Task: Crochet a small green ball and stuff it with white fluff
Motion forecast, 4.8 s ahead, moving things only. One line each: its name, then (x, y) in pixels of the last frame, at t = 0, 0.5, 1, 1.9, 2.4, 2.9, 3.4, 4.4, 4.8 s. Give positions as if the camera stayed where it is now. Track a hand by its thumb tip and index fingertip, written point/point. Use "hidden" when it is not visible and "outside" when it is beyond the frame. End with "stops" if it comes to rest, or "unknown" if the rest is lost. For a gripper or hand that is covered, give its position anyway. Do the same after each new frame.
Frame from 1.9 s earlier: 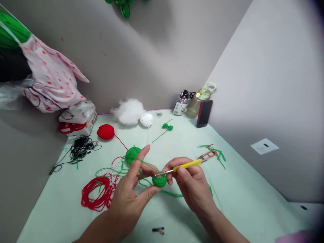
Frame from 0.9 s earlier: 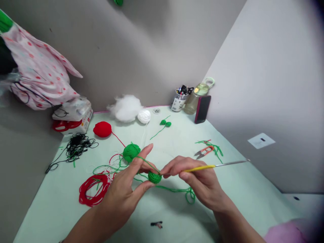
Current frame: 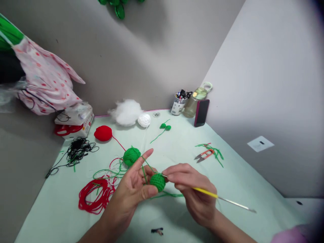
yellow-handled crochet hook: (204, 192) (191, 161) (201, 189) (190, 163) (195, 165) (198, 198) (190, 228) (199, 168) (194, 172)
small green crocheted ball: (157, 182) (156, 184) (164, 186) (160, 185) (160, 186) (159, 184) (164, 190) (154, 188) (161, 186)
loose green yarn strand: (175, 195) (189, 199) (176, 194) (187, 198) (191, 198) (168, 193) (201, 183) (191, 198) (177, 195)
left hand: (158, 183)/(152, 149) (155, 186)/(152, 151) (161, 186)/(159, 156) (160, 188)/(156, 155) (158, 190)/(157, 157) (157, 186)/(156, 155) (164, 190)/(160, 162) (153, 180)/(164, 161) (165, 192)/(159, 156)
right hand: (176, 184)/(168, 180) (182, 163)/(175, 170) (177, 181)/(169, 175) (181, 166)/(174, 171) (182, 172)/(173, 178) (174, 189)/(164, 191) (169, 197)/(158, 201) (184, 171)/(175, 173) (178, 175)/(168, 174)

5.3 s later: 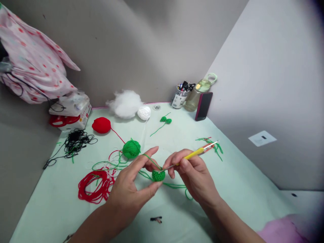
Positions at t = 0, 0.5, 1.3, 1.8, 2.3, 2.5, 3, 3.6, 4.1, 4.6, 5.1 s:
yellow-handled crochet hook: (193, 155) (194, 161) (196, 220) (208, 189) (196, 156) (191, 157) (195, 161) (194, 157) (202, 163) (198, 162) (197, 164)
loose green yarn strand: (187, 191) (188, 191) (200, 176) (184, 190) (190, 188) (189, 190) (185, 190) (185, 190) (187, 190) (186, 189) (181, 186)
left hand: (158, 179)/(157, 150) (154, 175)/(159, 172) (158, 176)/(157, 156) (164, 180)/(159, 150) (157, 183)/(161, 156) (159, 182)/(161, 151) (162, 183)/(161, 153) (162, 179)/(160, 153) (159, 172)/(160, 160) (159, 174)/(160, 166) (163, 180)/(162, 159)
right hand: (181, 158)/(172, 164) (177, 165)/(167, 170) (167, 186)/(158, 181) (181, 179)/(171, 174) (187, 159)/(180, 165) (182, 160)/(175, 165) (179, 163)/(171, 164) (183, 157)/(175, 160) (188, 162)/(180, 162) (185, 161)/(176, 162) (181, 166)/(173, 166)

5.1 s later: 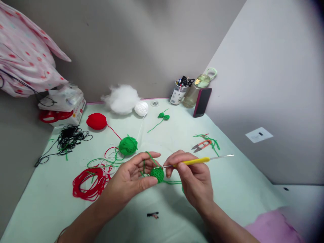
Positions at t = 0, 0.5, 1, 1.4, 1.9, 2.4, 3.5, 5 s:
yellow-handled crochet hook: (194, 161) (191, 171) (185, 157) (190, 163) (186, 217) (196, 214) (194, 183) (176, 156)
loose green yarn strand: (178, 184) (172, 182) (171, 181) (181, 187) (195, 173) (198, 173) (170, 183) (198, 173)
left hand: (159, 177)/(159, 156) (163, 182)/(156, 147) (158, 181)/(159, 155) (158, 180)/(158, 156) (160, 172)/(153, 152) (158, 172)/(159, 150) (161, 172)/(163, 151) (157, 163)/(164, 156)
right hand: (178, 163)/(170, 163) (169, 171)/(163, 170) (173, 160)/(166, 164) (173, 167)/(163, 170) (161, 179)/(149, 180) (167, 188)/(158, 184) (167, 174)/(158, 170) (171, 158)/(165, 163)

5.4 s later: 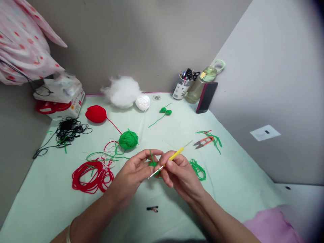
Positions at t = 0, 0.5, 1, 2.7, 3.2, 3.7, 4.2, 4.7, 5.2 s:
yellow-handled crochet hook: (174, 156) (168, 154) (176, 153) (189, 166) (187, 163) (179, 166) (192, 158) (197, 153) (201, 152)
small green crocheted ball: (156, 168) (154, 169) (156, 164) (170, 165) (168, 158) (161, 162) (161, 164) (161, 166) (160, 168)
loose green yarn strand: (198, 169) (194, 169) (194, 169) (156, 176) (154, 168) (151, 168) (144, 172) (142, 173) (141, 173)
left hand: (160, 163)/(162, 155) (158, 160)/(158, 147) (157, 164)/(152, 140) unknown
right hand: (166, 161)/(159, 166) (164, 155)/(159, 159) (168, 153)/(164, 156) (174, 162)/(170, 160) (171, 156)/(170, 151) (164, 162)/(163, 151) (176, 158)/(173, 154) (184, 154)/(176, 155) (186, 156)/(174, 161)

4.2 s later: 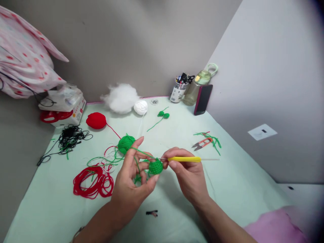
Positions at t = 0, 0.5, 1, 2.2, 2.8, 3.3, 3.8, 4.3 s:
yellow-handled crochet hook: (184, 159) (189, 155) (193, 154) hidden (198, 158) (191, 153) (193, 158) (181, 172)
left hand: (157, 171)/(141, 140) (156, 174)/(151, 143) (153, 176)/(156, 147) (165, 178)/(152, 143) (156, 174)/(149, 141) (156, 176)/(150, 139) (152, 176)/(153, 141) (149, 174)/(157, 145)
right hand: (170, 160)/(167, 156) (177, 156)/(169, 157) (178, 158)/(168, 163) unknown

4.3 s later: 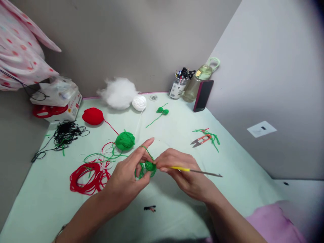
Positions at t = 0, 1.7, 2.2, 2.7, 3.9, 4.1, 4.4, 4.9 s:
yellow-handled crochet hook: (180, 169) (183, 206) (188, 183) (193, 187) (185, 149) (187, 149) (186, 155) (186, 149)
small green crocheted ball: (150, 167) (152, 162) (152, 162) (156, 167) (155, 168) (156, 165) (158, 166) (152, 166)
left hand: (147, 170)/(155, 141) (152, 167)/(147, 142) (157, 167)/(148, 143) (161, 171)/(144, 135) (156, 173)/(157, 142) (156, 171)/(155, 143) (159, 170)/(155, 141) (153, 170)/(156, 145)
right hand: (163, 167)/(156, 172) (161, 176)/(152, 176) (165, 165)/(155, 165) (166, 171)/(154, 169) (174, 151)/(167, 155) (173, 153)/(166, 153) (168, 157)/(162, 157) (172, 154)/(164, 156)

